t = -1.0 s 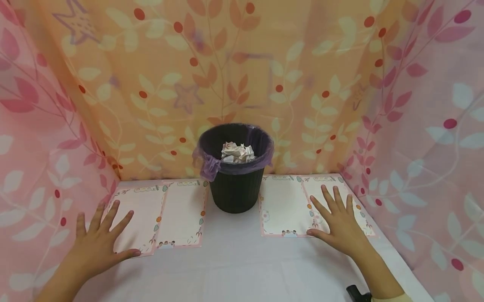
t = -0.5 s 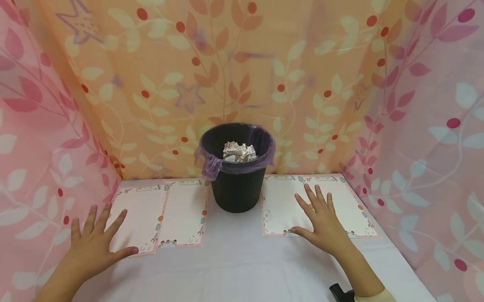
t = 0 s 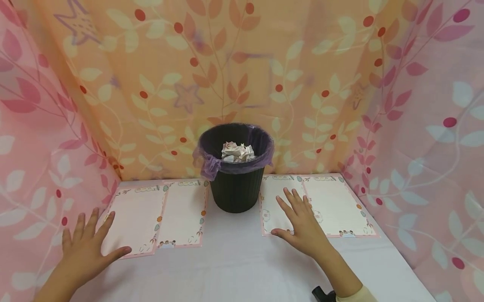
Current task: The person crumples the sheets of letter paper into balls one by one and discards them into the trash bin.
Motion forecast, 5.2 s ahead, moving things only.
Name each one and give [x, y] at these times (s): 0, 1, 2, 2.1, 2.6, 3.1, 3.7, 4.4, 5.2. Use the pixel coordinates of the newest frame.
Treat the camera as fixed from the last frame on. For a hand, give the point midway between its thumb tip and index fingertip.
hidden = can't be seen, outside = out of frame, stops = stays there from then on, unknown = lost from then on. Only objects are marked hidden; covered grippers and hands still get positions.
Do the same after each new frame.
white letter paper with pink decorated border: [135, 220] [135, 220] [134, 219] [135, 220] [154, 225] [161, 230] [162, 230] [162, 231] [157, 228]
left hand: [118, 232] [113, 235] [115, 243] [116, 244] [133, 250] [137, 255] [134, 255] [136, 256] [131, 251]

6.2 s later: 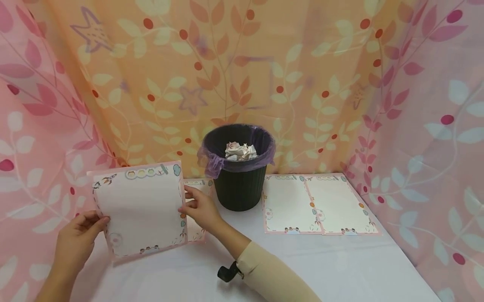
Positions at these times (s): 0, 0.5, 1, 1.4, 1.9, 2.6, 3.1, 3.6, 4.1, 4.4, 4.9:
white letter paper with pink decorated border: [142, 213] [154, 211] [197, 204] [222, 196] [234, 199] [225, 193] [225, 197] [232, 208] [248, 191] [247, 191] [225, 199]
left hand: [104, 220] [113, 216] [153, 202] [181, 198] [207, 206] [207, 202] [217, 206] [217, 204] [227, 215] [228, 215] [222, 210]
right hand: [177, 199] [192, 205] [233, 203] [256, 200] [265, 199] [266, 187] [245, 204] [240, 216] [255, 200] [247, 206] [228, 225]

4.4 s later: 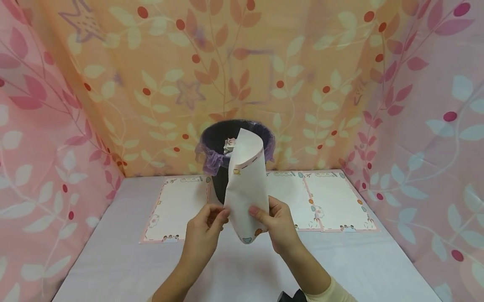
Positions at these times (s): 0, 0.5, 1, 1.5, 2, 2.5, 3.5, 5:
white letter paper with pink decorated border: [247, 189] [225, 198] [219, 199] [236, 215] [231, 226] [241, 217] [232, 219] [234, 218]
left hand: [228, 214] [222, 208] [216, 207] [224, 212] [219, 222] [234, 223] [224, 219] [238, 217]
right hand: [248, 205] [228, 224] [234, 219] [237, 220] [232, 219] [240, 210] [240, 222] [237, 220]

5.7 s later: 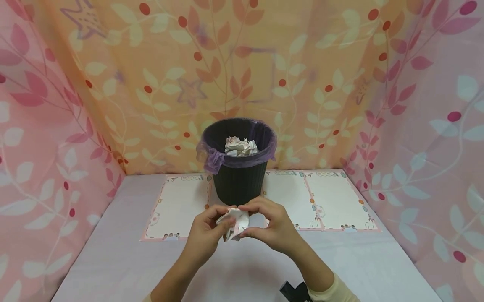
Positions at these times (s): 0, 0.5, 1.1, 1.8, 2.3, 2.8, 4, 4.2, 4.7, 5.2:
white letter paper with pink decorated border: [235, 223] [240, 223] [235, 217] [235, 214] [235, 220] [239, 223] [236, 222] [236, 221] [242, 214] [239, 217]
right hand: [238, 224] [240, 219] [241, 217] [243, 217] [244, 220] [241, 225] [234, 223] [235, 223] [242, 213] [238, 218]

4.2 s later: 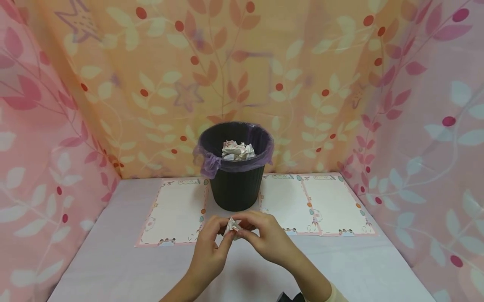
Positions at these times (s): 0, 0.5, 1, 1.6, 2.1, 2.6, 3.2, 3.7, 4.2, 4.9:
white letter paper with pink decorated border: [233, 226] [239, 219] [235, 222] [229, 221] [234, 231] [233, 227] [229, 225] [226, 222] [228, 221] [230, 220]
left hand: [235, 231] [235, 223] [234, 227] [228, 225] [230, 231] [234, 227] [234, 225] [228, 222] stops
right hand: [232, 229] [238, 218] [234, 224] [229, 221] [232, 228] [231, 226] stops

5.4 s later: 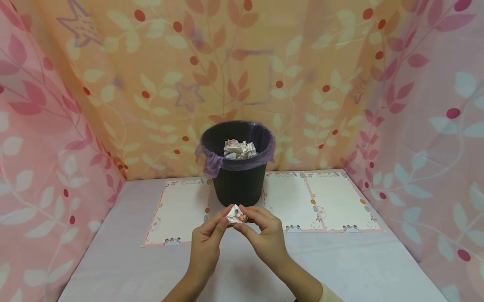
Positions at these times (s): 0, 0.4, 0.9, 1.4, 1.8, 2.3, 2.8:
white letter paper with pink decorated border: [235, 216] [237, 212] [235, 214] [234, 215] [237, 212] [242, 208] [256, 183]
left hand: [228, 215] [215, 200] [203, 169] [200, 143] [207, 141] unknown
right hand: [235, 219] [237, 216] [237, 217] [237, 217] [239, 215] [244, 211] [261, 186]

